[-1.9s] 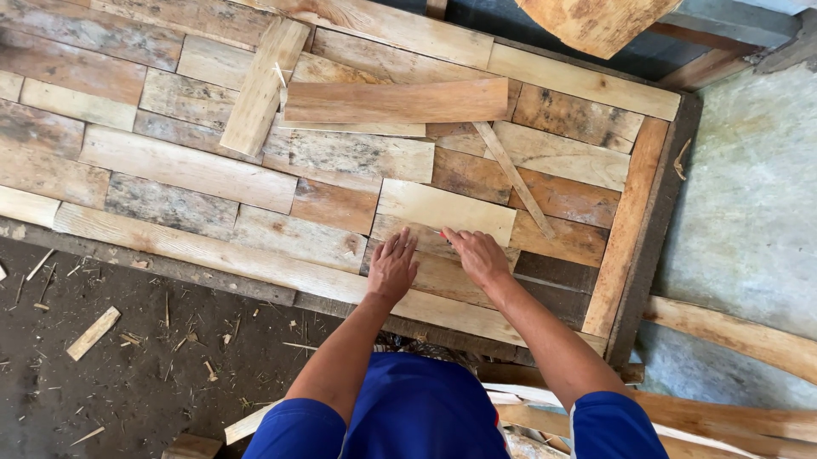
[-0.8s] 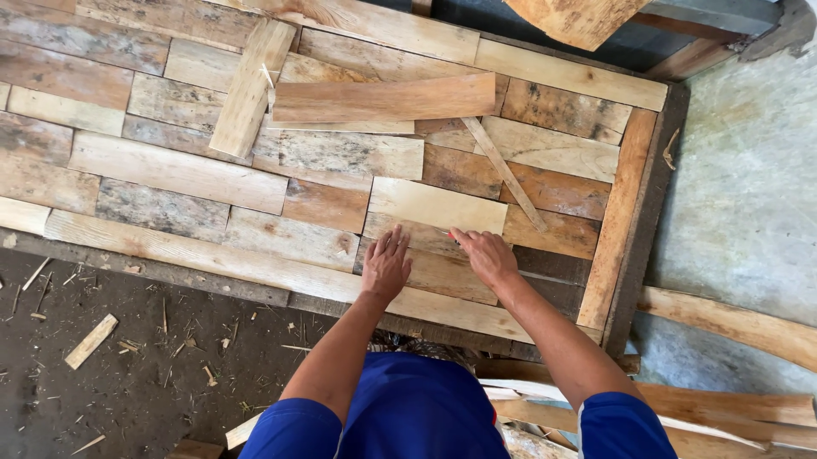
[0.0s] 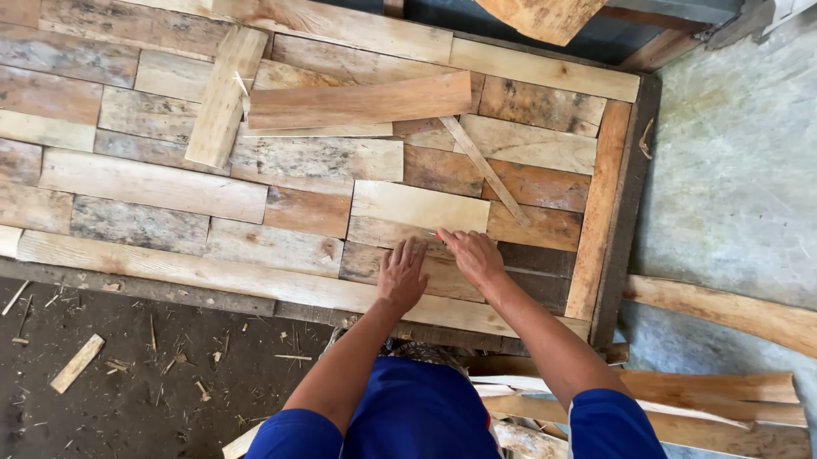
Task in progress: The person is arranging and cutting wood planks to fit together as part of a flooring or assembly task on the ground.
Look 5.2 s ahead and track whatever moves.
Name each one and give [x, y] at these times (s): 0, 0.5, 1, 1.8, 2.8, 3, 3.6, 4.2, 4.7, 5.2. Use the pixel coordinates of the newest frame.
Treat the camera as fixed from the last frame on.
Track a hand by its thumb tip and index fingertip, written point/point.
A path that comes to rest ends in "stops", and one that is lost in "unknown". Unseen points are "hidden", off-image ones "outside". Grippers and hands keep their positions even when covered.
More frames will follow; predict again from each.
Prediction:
red utility knife: [439, 235] [445, 234] [455, 237] [471, 241] [389, 225] [389, 226] [398, 228] [418, 233] [430, 233] [445, 236]
right hand: [457, 245]/[442, 228] [463, 247]/[449, 230] [471, 248]/[457, 232] [486, 255]/[476, 237] [402, 233]/[388, 214] [400, 234]/[387, 214] [419, 233]/[397, 220] [434, 240]/[417, 223] [443, 244]/[432, 226] [464, 246]/[447, 228]

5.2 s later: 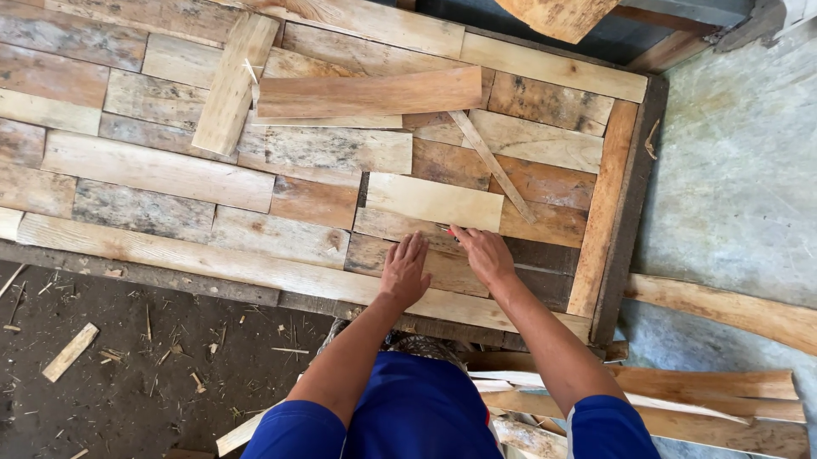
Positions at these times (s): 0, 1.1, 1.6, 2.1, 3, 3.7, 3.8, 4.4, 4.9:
red utility knife: [452, 232] [472, 238] [481, 241] [487, 242] [506, 248] [519, 250] [522, 253] [482, 241] [413, 225]
left hand: [429, 276]/[424, 237] [444, 281]/[437, 237] [444, 282]/[437, 238] [444, 281]/[437, 238] [445, 281]/[438, 239] [445, 281]/[438, 238] [444, 280]/[438, 237] [437, 278]/[433, 238] [427, 275]/[420, 239]
right hand: [470, 243]/[454, 224] [486, 252]/[475, 232] [495, 253]/[483, 234] [505, 255]/[492, 238] [531, 260]/[509, 241] [542, 262]/[522, 242] [546, 264]/[526, 244] [484, 251]/[482, 232] [418, 234]/[413, 215]

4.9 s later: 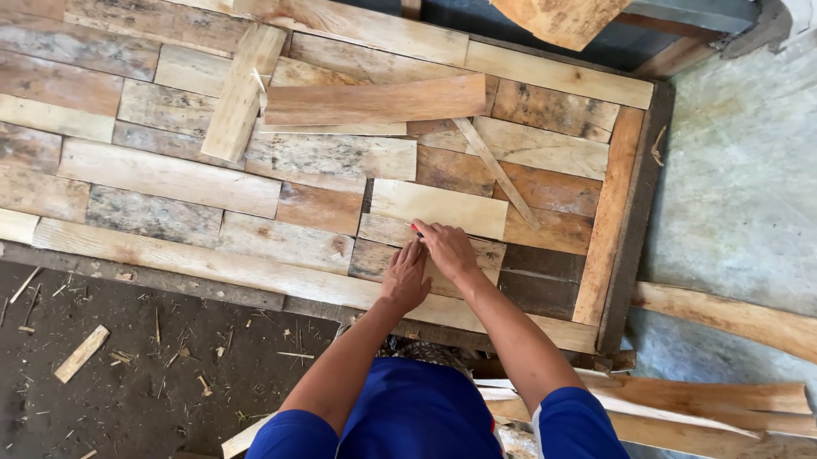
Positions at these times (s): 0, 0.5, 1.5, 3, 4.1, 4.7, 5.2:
red utility knife: [416, 231] [407, 225] [457, 206] stops
narrow stained wood strip: [428, 241] [426, 241] [429, 242] [431, 237] [440, 240] [435, 240] [418, 227]
left hand: [431, 280]/[423, 244] [429, 282]/[422, 245] [425, 287]/[422, 251] [379, 228]/[369, 206] [385, 219]/[382, 214] [378, 219]/[375, 214] [411, 231]/[412, 229]
right hand: [421, 240]/[417, 220] [415, 235]/[407, 216] [405, 231]/[406, 219] [413, 227]/[416, 226] [413, 219]/[416, 218] [449, 216]/[445, 216] [427, 221]/[427, 224]

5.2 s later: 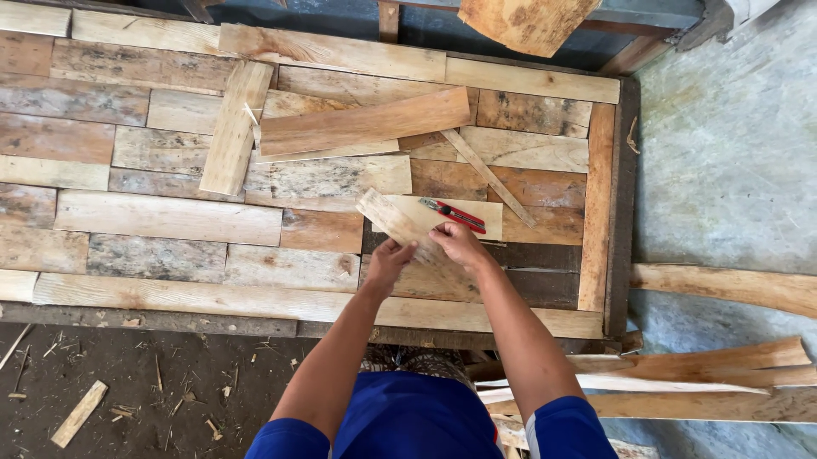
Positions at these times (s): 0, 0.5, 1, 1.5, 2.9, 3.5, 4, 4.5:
narrow stained wood strip: [421, 240] [409, 250] [384, 246] [377, 254] [410, 256] [409, 255] [413, 258] [417, 256]
thin wood sliver: hidden hidden [485, 242] [485, 242] [485, 242] [485, 242] [479, 241] [473, 253]
left hand: [415, 244]/[415, 242] [409, 246]/[408, 245] [376, 241]/[379, 246] [366, 249]/[368, 254] [403, 254]/[403, 258] [403, 252]/[404, 256] [402, 251]/[402, 255] [408, 251]/[409, 255]
right hand: [429, 232]/[429, 236] [435, 229]/[429, 232] [442, 244]/[434, 238] [440, 260]/[442, 258] [517, 262]/[520, 250] [514, 266]/[520, 256] [492, 251]/[494, 244] [494, 255]/[495, 252]

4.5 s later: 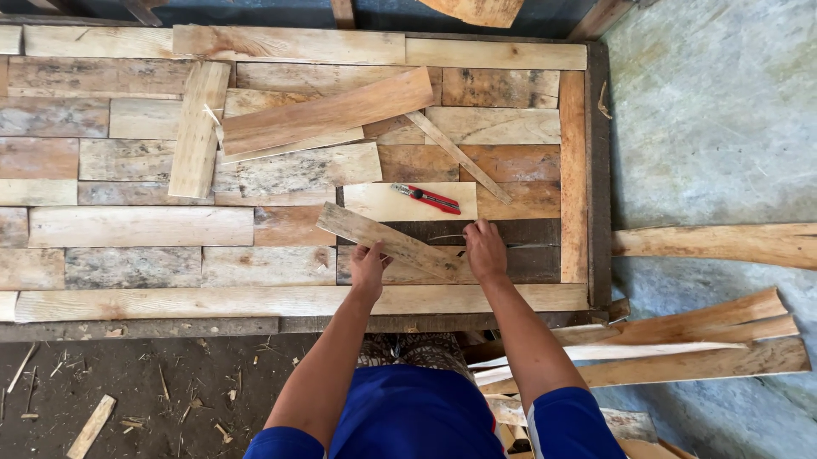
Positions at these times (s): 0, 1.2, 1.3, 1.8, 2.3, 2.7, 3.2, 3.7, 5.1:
red utility knife: [426, 198] [426, 198] [426, 198] [420, 196] [427, 200] [457, 197] [457, 201] [459, 204] [465, 199]
left hand: [381, 240]/[382, 243] [362, 246]/[374, 264] [360, 251]/[361, 273] [361, 236]/[350, 220] [359, 235]/[344, 209] [356, 221]/[336, 200] stops
right hand: [466, 235]/[467, 233] [412, 269]/[415, 233] [412, 270]/[414, 234] [422, 223]/[430, 198] [428, 212]/[437, 197] [452, 210]/[465, 200] [451, 214]/[464, 204] [452, 215]/[463, 207] [457, 210]/[471, 202]

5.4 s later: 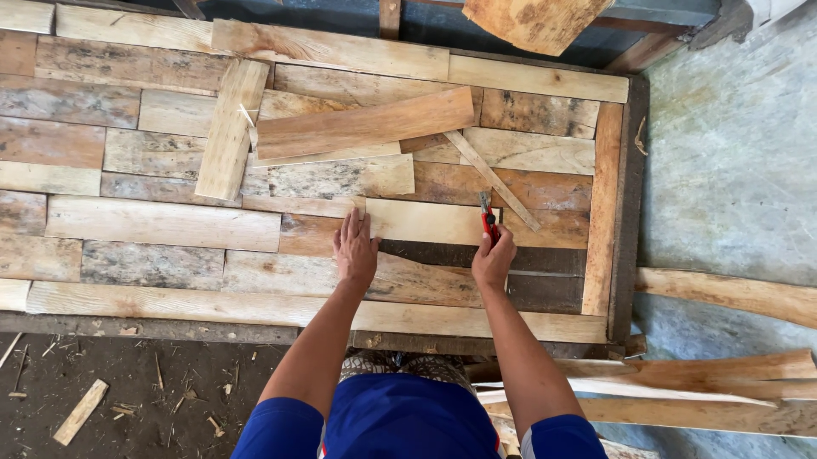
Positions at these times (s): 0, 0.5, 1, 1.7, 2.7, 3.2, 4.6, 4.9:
red utility knife: [489, 221] [488, 221] [491, 223] [417, 257] [435, 256] [430, 257] [371, 231] [372, 231]
narrow stained wood strip: [406, 274] [406, 274] [406, 274] [382, 268] [423, 252] [420, 254] [431, 252] [431, 252]
left hand: [378, 240]/[366, 214] [378, 238]/[367, 213] [369, 243]/[354, 220] [337, 264]/[327, 238] [344, 256]/[325, 233] [349, 253]/[332, 229] stops
right hand: [484, 233]/[498, 225] [485, 234]/[498, 225] [487, 236]/[499, 228] [415, 268]/[428, 252] [424, 272]/[444, 249] [423, 275]/[439, 250] [379, 247]/[380, 232] [381, 246]/[382, 232]

